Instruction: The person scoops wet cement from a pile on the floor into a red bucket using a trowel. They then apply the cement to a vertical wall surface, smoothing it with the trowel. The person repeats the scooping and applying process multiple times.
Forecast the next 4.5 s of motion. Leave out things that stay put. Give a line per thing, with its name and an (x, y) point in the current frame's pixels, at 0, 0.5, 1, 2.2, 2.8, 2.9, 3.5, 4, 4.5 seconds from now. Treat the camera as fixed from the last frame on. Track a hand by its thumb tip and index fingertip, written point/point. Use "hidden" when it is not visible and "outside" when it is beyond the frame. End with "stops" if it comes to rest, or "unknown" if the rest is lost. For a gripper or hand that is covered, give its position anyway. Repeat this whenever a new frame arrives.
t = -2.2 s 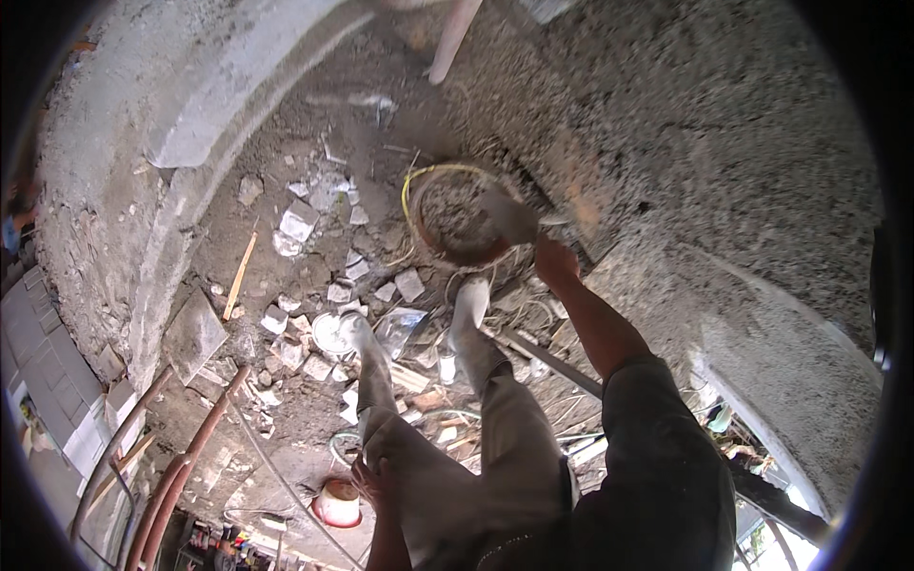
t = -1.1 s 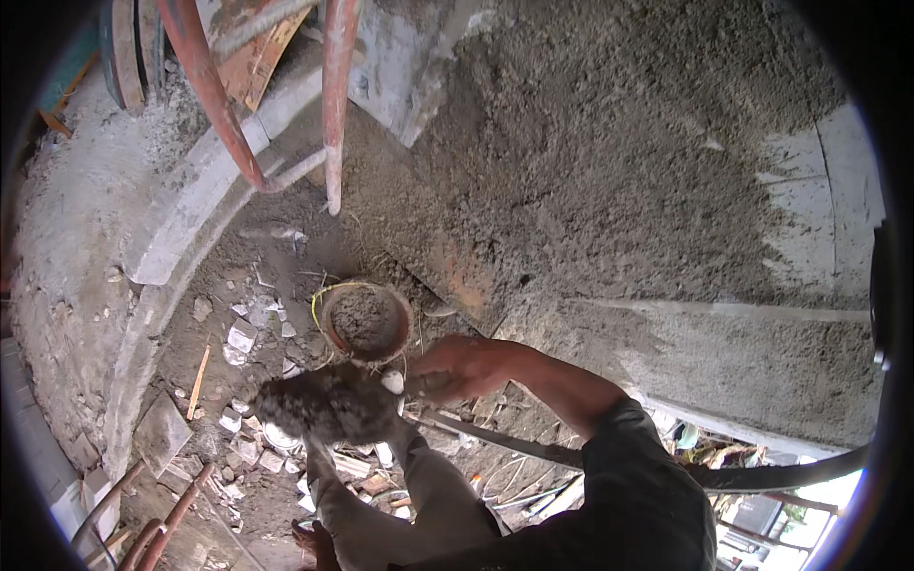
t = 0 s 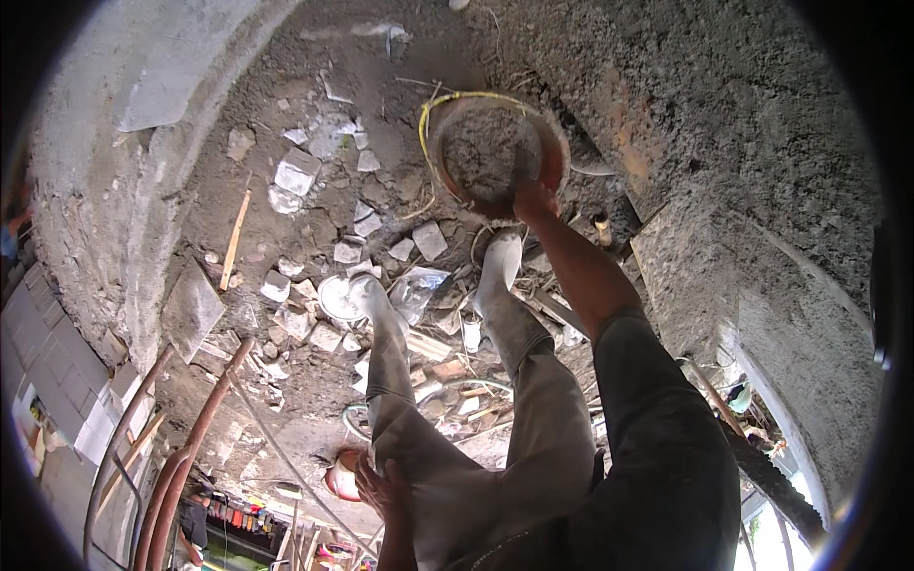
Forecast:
metal trowel with wooden handle: (526, 160) (506, 173) (592, 359) (497, 180) (609, 372) (685, 418) (674, 134) (480, 176) (558, 184)
left hand: (389, 463)/(362, 456) (384, 458)/(354, 453) (383, 453)/(354, 444) (385, 464)/(356, 458) (385, 451)/(353, 444) (382, 446)/(350, 439) (389, 449)/(359, 449) (390, 466)/(361, 462) (390, 452)/(359, 449)
right hand: (521, 198)/(525, 191) (543, 213)/(547, 200) (703, 356)/(670, 304) (521, 212)/(523, 200) (724, 373)/(705, 326) (785, 391)/(764, 345) (735, 200)/(729, 161) (506, 204)/(510, 193) (606, 238)/(604, 214)

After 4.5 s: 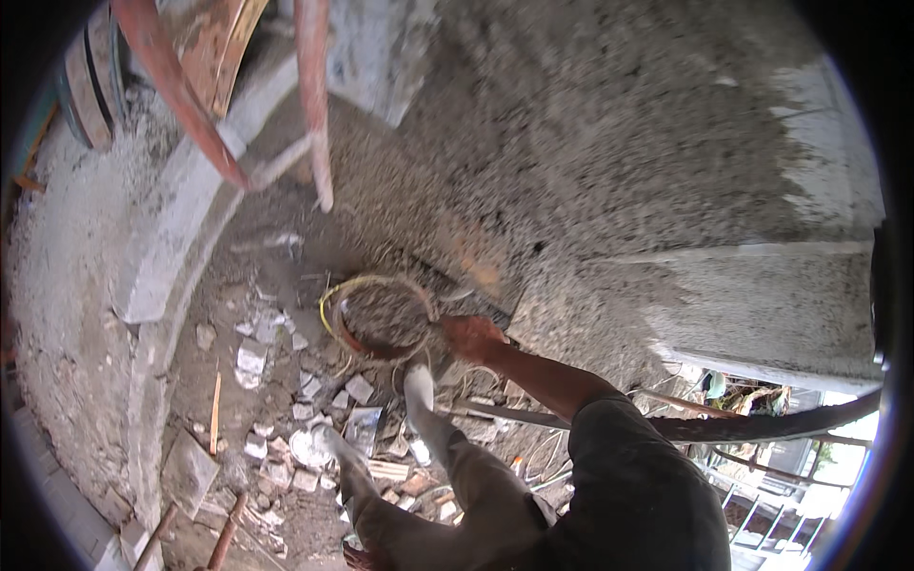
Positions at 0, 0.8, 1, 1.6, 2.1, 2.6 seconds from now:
metal trowel with wooden handle: (400, 320) (761, 65) (429, 248) (375, 326) (371, 322) (469, 295)
left hand: (370, 539)/(347, 543) (349, 544)/(324, 543) (354, 542)/(332, 542) (320, 530)/(297, 528) (178, 469)/(152, 450) unknown
right hand: (440, 340)/(439, 325) (737, 142)/(723, 128) (493, 291)/(486, 269) (380, 352)/(383, 340) (359, 373)/(381, 356) (432, 330)/(440, 312)

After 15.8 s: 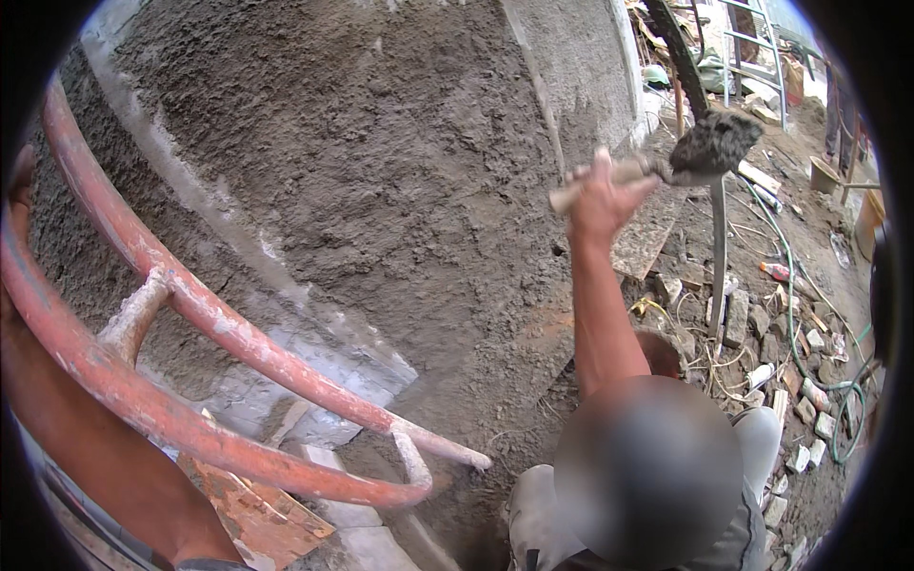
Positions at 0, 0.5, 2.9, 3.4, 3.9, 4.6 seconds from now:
metal trowel with wooden handle: (688, 161) (436, 299) (427, 164) (650, 371) (645, 416) (616, 388)
red bucket with yellow handle: (646, 357) (646, 357) (646, 357) (646, 357) (641, 390) (612, 414)
right hand: (601, 157)/(630, 158) (456, 377)/(459, 345) (458, 228)/(463, 206) (660, 413)/(664, 415) (674, 420)/(671, 414) (648, 410)/(642, 401)

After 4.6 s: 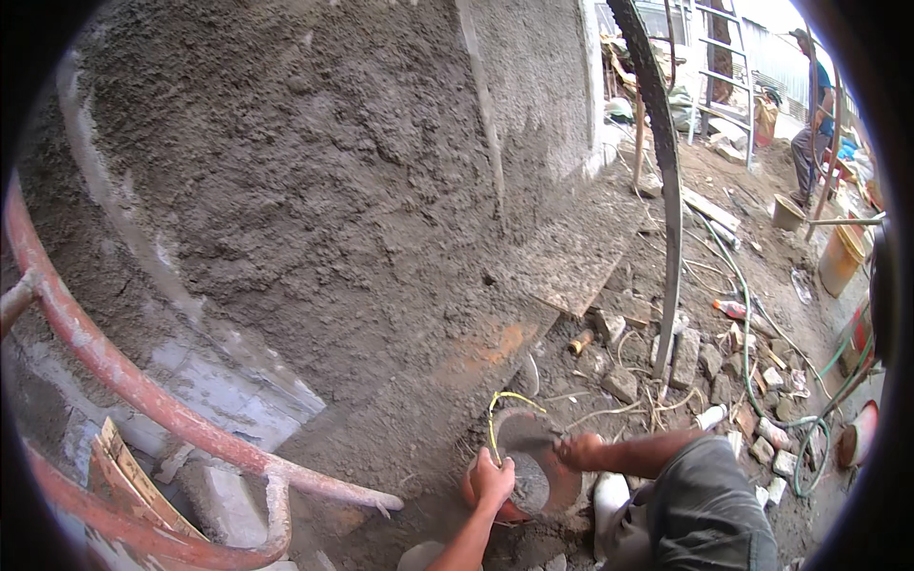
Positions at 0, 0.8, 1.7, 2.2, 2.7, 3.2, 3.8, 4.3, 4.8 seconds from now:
metal trowel with wooden handle: (531, 434) (523, 444) (602, 177) (610, 81) (510, 376) (543, 382) (570, 302) (606, 123) outside
red bucket with yellow handle: (524, 465) (524, 417) (492, 271) (325, 368) (439, 203) (630, 43) outside (482, 151) (309, 274)
left hand: (509, 461)/(493, 456) (462, 503)/(430, 474) (338, 477)/(319, 435) (302, 557)/(290, 495) (309, 471)/(296, 408) (430, 321)/(411, 266) (424, 134)/(390, 140) (281, 426)/(262, 389) (259, 536)/(253, 481)
right hand: (568, 458)/(562, 447) (581, 476)/(571, 466) (698, 243)/(654, 242) (521, 72)/(542, 81) (618, 477)/(602, 436) (631, 465)/(597, 447) (790, 395)/(642, 359) (784, 189)/(726, 195) outside

